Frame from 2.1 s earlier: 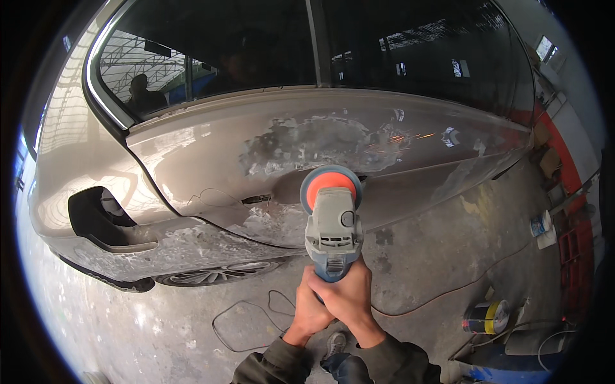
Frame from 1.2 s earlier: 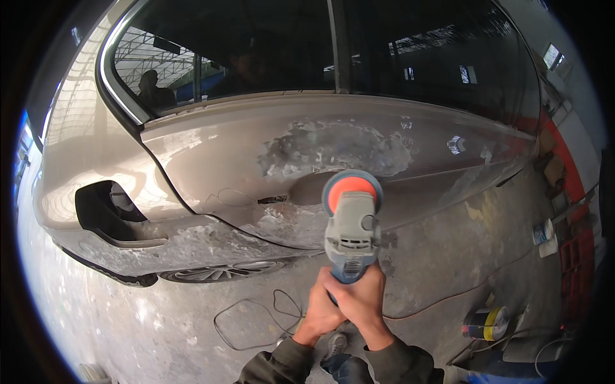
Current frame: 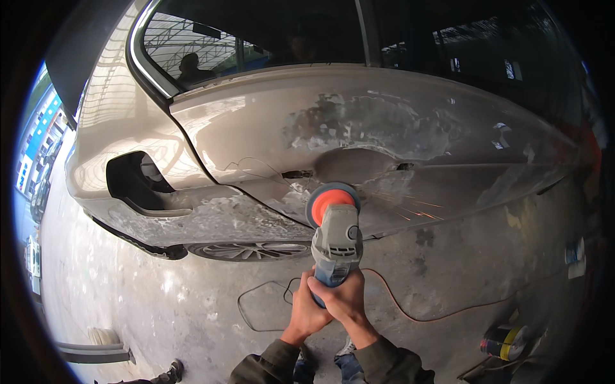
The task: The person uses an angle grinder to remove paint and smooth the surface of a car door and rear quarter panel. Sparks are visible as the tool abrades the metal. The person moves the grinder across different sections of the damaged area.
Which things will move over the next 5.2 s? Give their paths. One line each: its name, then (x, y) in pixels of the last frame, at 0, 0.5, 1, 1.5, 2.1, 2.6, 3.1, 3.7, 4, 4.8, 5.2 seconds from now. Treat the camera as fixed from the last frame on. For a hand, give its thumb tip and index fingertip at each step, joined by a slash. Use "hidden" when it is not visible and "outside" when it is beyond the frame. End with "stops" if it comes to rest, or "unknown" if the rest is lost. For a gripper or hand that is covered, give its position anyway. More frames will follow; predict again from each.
angle grinder with orange disc: (336, 238) (326, 241) (329, 242) (314, 235) (318, 237) (366, 236) (381, 231) (391, 227) (386, 234) (352, 242) (338, 243)
left hand: (343, 302)/(318, 268) (337, 303)/(314, 271) (336, 302)/(314, 271) (328, 296)/(307, 271) (332, 298)/(312, 275) (360, 295)/(342, 264) (376, 290)/(355, 260) (391, 289)/(369, 254) (389, 292)/(368, 258) (356, 291)/(337, 264) (335, 294)/(319, 267)
right hand: (310, 279)/(323, 264) (303, 282)/(315, 264) (303, 282)/(318, 261) (290, 276)/(310, 251) (298, 277)/(317, 253) (335, 272)/(344, 259) (354, 268)/(359, 256) (369, 264)/(374, 252) (365, 270)/(375, 251) (330, 274)/(338, 261) (307, 274)/(319, 260)

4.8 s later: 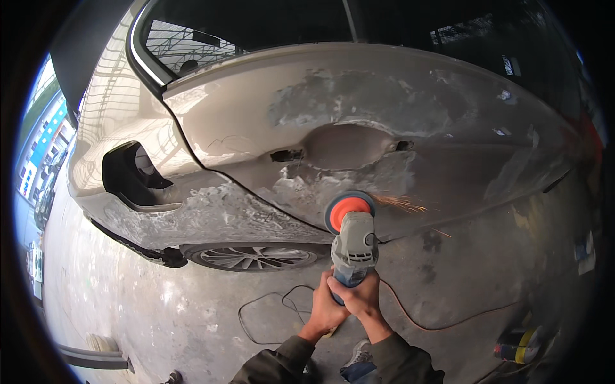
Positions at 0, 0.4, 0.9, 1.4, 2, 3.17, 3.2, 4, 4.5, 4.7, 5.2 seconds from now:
angle grinder with orange disc: (354, 242) (338, 243) (332, 231) (345, 219) (329, 222) (334, 218) (333, 213) (360, 212) (352, 210) (357, 218) (360, 220)
left hand: (360, 295)/(338, 267) (337, 299)/(319, 270) (343, 294)/(327, 262) (350, 278)/(333, 248) (346, 278)/(324, 251) (354, 278)/(327, 246) (354, 278)/(326, 244) (368, 275)/(348, 241) (367, 274)/(351, 244) stops
right hand: (330, 277)/(339, 263) (305, 277)/(318, 262) (311, 269)/(325, 258) (317, 255)/(331, 241) (310, 257)/(318, 245) (315, 246)/(319, 240) (315, 244)/(320, 238) (333, 239)/(345, 236) (335, 245)/(348, 240) (332, 249)/(346, 244) (333, 248)/(346, 247)

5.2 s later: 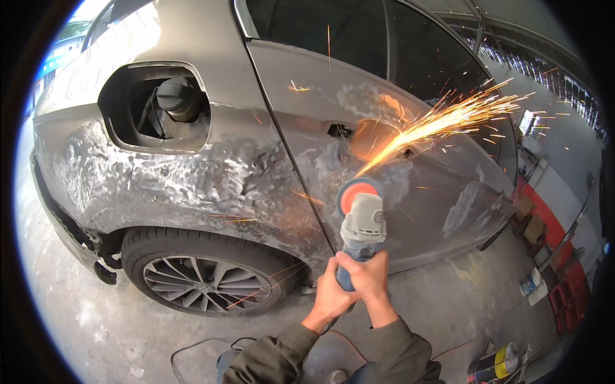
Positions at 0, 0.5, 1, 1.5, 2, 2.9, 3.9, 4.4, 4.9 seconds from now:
angle grinder with orange disc: (362, 225) (366, 216) (364, 211) (373, 207) (370, 199) (355, 232) (344, 243) (348, 253) (357, 236)
left hand: (365, 287)/(346, 260) (369, 282)/(348, 253) (376, 276)/(351, 249) (381, 274)/(355, 248) (382, 268)/(357, 243) (359, 294)/(336, 266) (347, 304)/(329, 276) (348, 309)/(330, 281) (360, 297)/(339, 270)
right hand: (338, 251)/(347, 254) (341, 243)/(349, 246) (345, 238)/(353, 241) (352, 233)/(357, 238) (352, 229)/(359, 235) (334, 259)/(340, 258) (322, 269)/(330, 269) (326, 275)/(332, 274) (336, 261)/(343, 259)

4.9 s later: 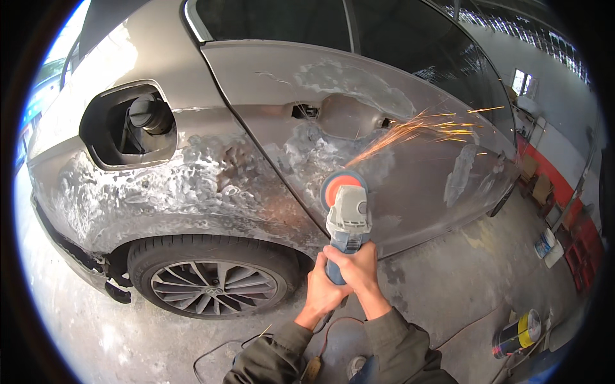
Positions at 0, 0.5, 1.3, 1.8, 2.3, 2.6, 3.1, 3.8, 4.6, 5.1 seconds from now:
angle grinder with orange disc: (348, 217) (364, 216) (334, 203) (335, 193) (342, 182) (343, 177) (337, 178) (349, 202) (363, 193) (375, 189)
left hand: (360, 281)/(336, 255) (368, 279)/(346, 253) (359, 269)/(332, 243) (361, 264)/(333, 238) (370, 253)/(338, 229) (373, 247)/(340, 226) (371, 251)/(334, 227) (363, 267)/(334, 242) (376, 257)/(343, 234) (387, 250)/(356, 228)
right hand: (329, 247)/(337, 244) (340, 240)/(347, 243) (318, 236)/(328, 232) (320, 228)/(330, 227) (326, 215)/(335, 219) (328, 207)/(336, 210) (325, 211)/(331, 213) (327, 227)/(335, 232) (344, 221)/(347, 221) (357, 214)/(360, 217)

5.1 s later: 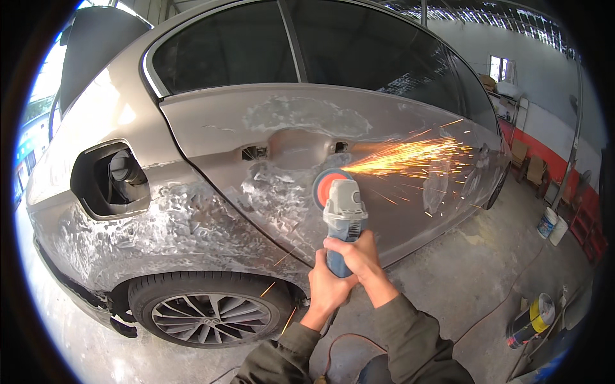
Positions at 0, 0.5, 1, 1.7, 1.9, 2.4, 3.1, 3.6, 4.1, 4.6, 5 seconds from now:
angle grinder with orange disc: (342, 212) (356, 196) (333, 264) (300, 268) (330, 287) (299, 277) (317, 272) (333, 274) (325, 261) (340, 259) (330, 253)
left hand: (362, 270)/(330, 251) (376, 255)/(344, 239) (346, 313)/(321, 294) (323, 319)/(300, 298) (334, 335)/(314, 315) (306, 326)/(286, 304) (321, 321)/(304, 296) (326, 320)/(311, 297) (328, 312)/(310, 287) (337, 308)/(319, 286) (332, 308)/(314, 283)
right hand: (326, 239)/(332, 240) (343, 222)/(345, 224) (315, 287)/(321, 283) (292, 295)/(299, 291) (310, 308)/(316, 305) (284, 301)/(290, 293) (301, 295)/(306, 290) (312, 290)/(315, 288) (309, 284)/(314, 280) (320, 277)/(324, 275) (313, 279)/(317, 276)

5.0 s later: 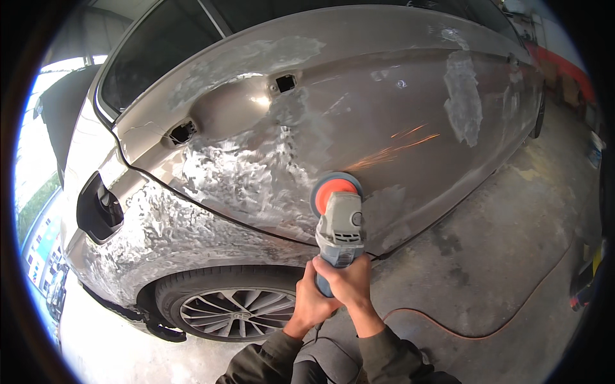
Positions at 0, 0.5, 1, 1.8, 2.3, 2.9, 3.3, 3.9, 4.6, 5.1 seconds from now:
angle grinder with orange disc: (340, 224) (313, 235) (307, 241) (321, 261) (308, 263) (344, 262) (345, 260) (346, 262) (339, 266) (321, 259)
left hand: (351, 293)/(327, 264) (333, 295)/(305, 269) (330, 295)/(302, 271) (334, 312)/(310, 290) (327, 316)/(306, 296) (345, 315)/(325, 290) (351, 313)/(331, 288) (347, 317)/(327, 289) (341, 322)/(321, 294) (334, 318)/(311, 293)
right hand: (319, 260)/(327, 255) (296, 270)/(302, 262) (291, 271)/(301, 258) (302, 290)/(309, 281) (295, 296)/(308, 279) (322, 288)/(327, 281) (326, 286)/(332, 281) (324, 288)/(331, 282) (316, 293)/(325, 286) (303, 291)/(315, 278)

